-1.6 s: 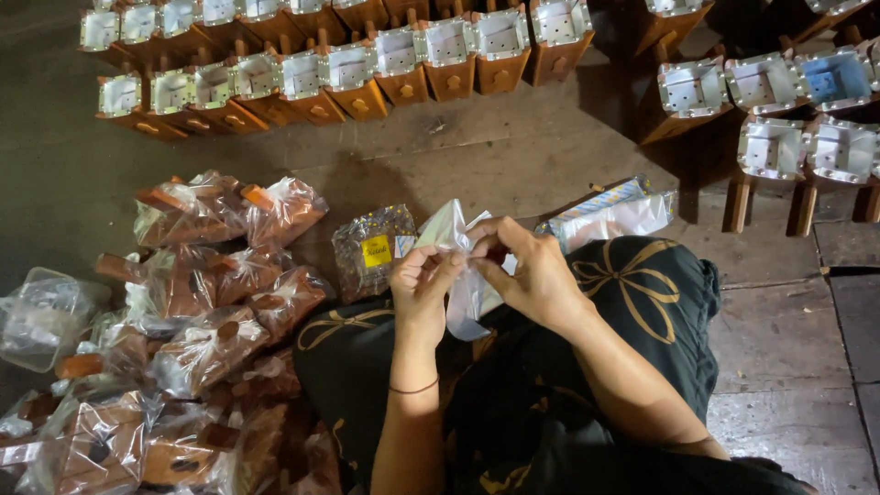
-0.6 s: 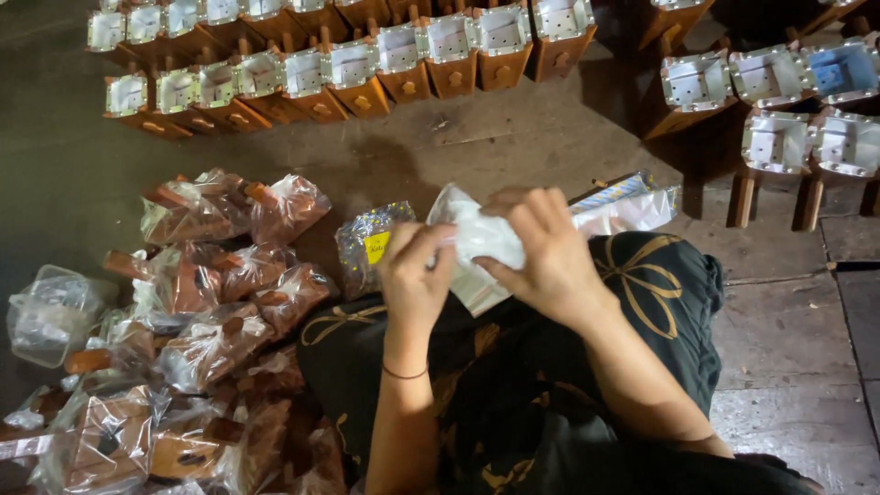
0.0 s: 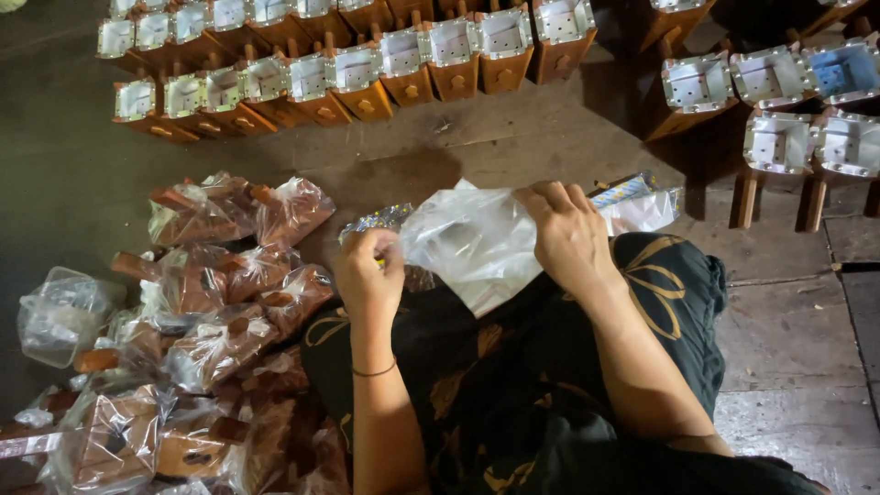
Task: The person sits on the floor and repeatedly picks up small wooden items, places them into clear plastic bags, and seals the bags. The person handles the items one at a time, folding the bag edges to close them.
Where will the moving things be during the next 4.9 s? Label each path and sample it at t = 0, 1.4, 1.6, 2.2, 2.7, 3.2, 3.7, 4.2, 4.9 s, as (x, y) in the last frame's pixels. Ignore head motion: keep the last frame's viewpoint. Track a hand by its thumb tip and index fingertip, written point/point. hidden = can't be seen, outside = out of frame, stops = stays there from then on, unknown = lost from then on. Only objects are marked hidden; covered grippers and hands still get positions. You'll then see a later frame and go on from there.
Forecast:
clear plastic bag: (467, 241) (524, 267) (525, 279) (435, 297) (461, 295) (462, 291) (470, 279) (476, 268) (469, 256)
wooden burner with metal top: (773, 153) (745, 168) (721, 184) (492, 280) (475, 296) (478, 283) (479, 276) (479, 269) (473, 260)
left hand: (392, 250)/(393, 239) (460, 293)/(470, 269) (464, 292)/(475, 266) (424, 299)/(435, 272) (494, 334)/(507, 332) (430, 306)/(437, 282) (418, 295)/(433, 291) (433, 301)/(441, 291) (418, 259)/(409, 236)
right hand: (547, 214)/(524, 197) (714, 226)/(737, 220) (688, 245)/(713, 256) (515, 307)/(498, 277) (513, 317)/(512, 291) (495, 294)/(512, 260) (543, 254)/(547, 251) (536, 231)/(533, 237) (515, 194)/(508, 201)

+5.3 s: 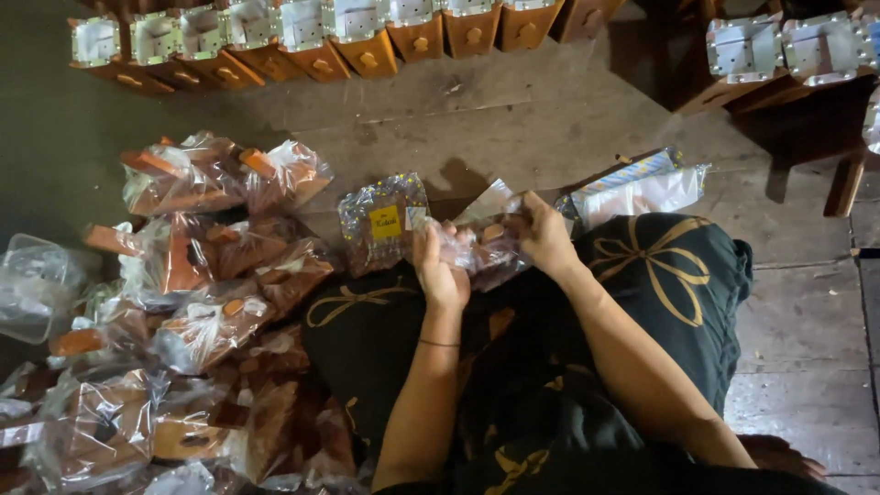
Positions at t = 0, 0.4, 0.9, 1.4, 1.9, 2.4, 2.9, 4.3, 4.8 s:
left hand: (430, 224)/(430, 222) (446, 219)/(438, 202) (471, 212)/(467, 199) (472, 237)/(456, 186) (464, 224)/(454, 200) (456, 228)/(466, 213) (426, 238)/(432, 230) (473, 224)/(468, 187) (470, 223)/(458, 194)
right hand: (505, 217)/(518, 212) (505, 196)/(505, 189) (483, 200)/(481, 203) (480, 198)/(470, 191) (486, 232)/(474, 232) (489, 232)/(474, 231) (520, 220)/(517, 214) (462, 217)/(462, 209) (485, 216)/(476, 218)

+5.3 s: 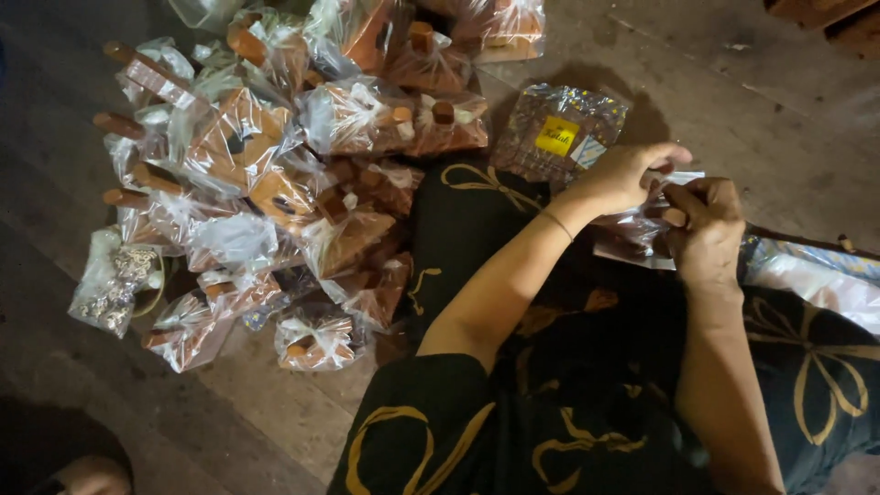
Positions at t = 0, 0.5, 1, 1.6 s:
clear plastic bag: (653, 220) (660, 229) (669, 230) (565, 125)
wooden burner with metal top: (656, 224) (661, 232) (668, 233) (569, 133)
left hand: (643, 185)/(686, 166) (644, 186)/(668, 164) (643, 209)/(674, 185) (534, 127)/(536, 101)
right hand: (665, 218)/(668, 186) (686, 207)/(684, 202) (696, 221)/(706, 199) (737, 216)/(746, 199)

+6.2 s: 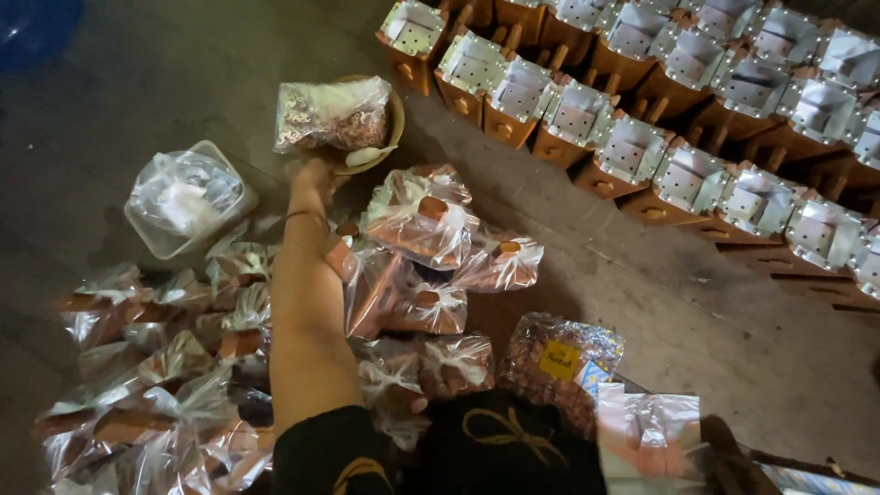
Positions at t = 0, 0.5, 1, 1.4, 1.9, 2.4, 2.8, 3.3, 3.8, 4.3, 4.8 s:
printed plastic bag packet: (649, 433) (649, 433) (649, 433) (650, 437) (638, 429) (668, 446) outside outside outside outside outside
clear plastic tub with bag inside: (188, 199) (188, 199) (225, 175) (243, 163) (281, 211) stops
left hand: (340, 161)/(327, 160) (305, 172)/(293, 165) (279, 190)/(278, 191) (252, 195)/(239, 169) (597, 453)/(605, 434) outside outside/(709, 484) outside/(667, 493) outside outside/(616, 494) outside

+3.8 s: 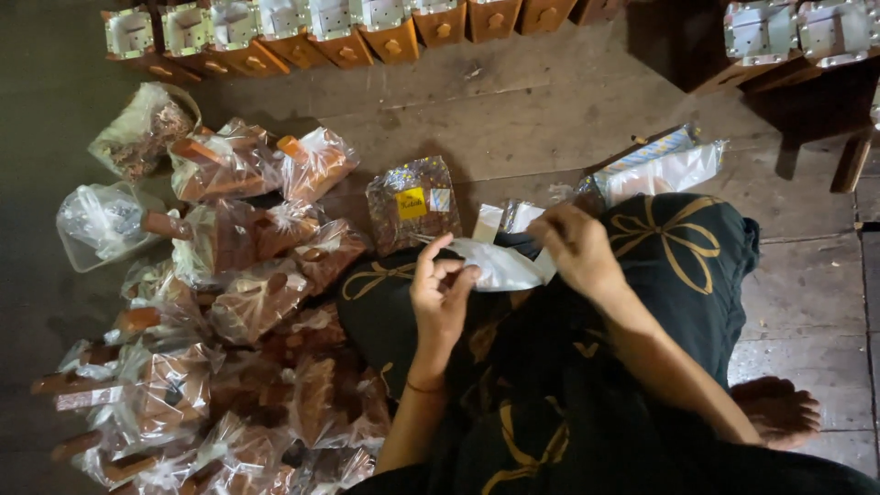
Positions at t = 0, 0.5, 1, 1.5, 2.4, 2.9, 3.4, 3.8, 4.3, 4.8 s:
clear plastic bag: (495, 264) (481, 251) (442, 272) (459, 272) (508, 240) (507, 258) (647, 181) (588, 196) (556, 231) (501, 238)
printed plastic bag packet: (498, 267) (485, 261) (449, 278) (461, 275) (513, 254) (509, 265) (515, 297) (525, 316) (518, 310) (518, 310)
left hand: (483, 270)/(452, 236) (442, 278)/(408, 246) (407, 290)/(354, 259) (466, 272)/(422, 227) (482, 268)/(482, 217) (520, 261)/(498, 210) (497, 299)/(486, 300) (550, 349)/(534, 318) (402, 292)/(501, 215) (493, 251)/(493, 252)
right hand: (534, 230)/(528, 225) (544, 243)/(546, 233) (515, 254)/(498, 250) (503, 248)/(501, 220) (503, 275)/(505, 190) (528, 224)/(525, 216) (759, 109)/(759, 110) (656, 188)/(622, 195) (689, 170)/(684, 137) (519, 262)/(530, 238)

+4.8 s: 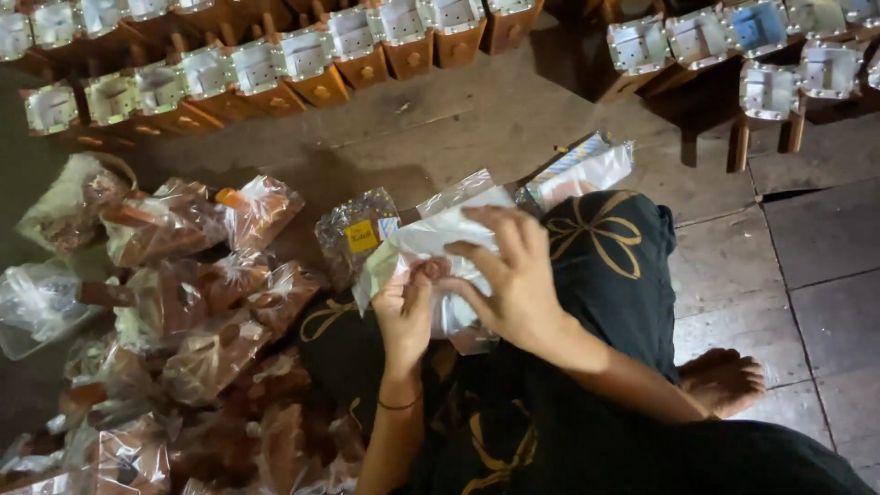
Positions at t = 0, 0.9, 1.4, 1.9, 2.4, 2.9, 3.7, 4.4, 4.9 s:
wooden burner with metal top: (635, 54) (635, 54) (635, 54) (635, 54) (634, 50) (546, 117) (548, 143) (460, 258) (455, 259)
clear plastic bag: (433, 254) (440, 235) (444, 236) (451, 142) (474, 236) (471, 256) (461, 223) (387, 249) (398, 244)
left hand: (432, 268)/(433, 269) (353, 258)/(353, 247) (405, 247)/(409, 237) (434, 247)/(433, 243) (445, 265)/(447, 266) (427, 257)/(436, 265) (411, 239)/(411, 217) (385, 249)/(386, 225) (381, 256)/(386, 231)
right hand: (448, 273)/(453, 249) (532, 226)/(539, 227) (478, 232)/(474, 242) (558, 214)/(550, 192) (644, 99)/(636, 71) (522, 127)/(536, 135) (570, 159)/(584, 151) (486, 260)/(490, 249) (471, 269)/(483, 257)

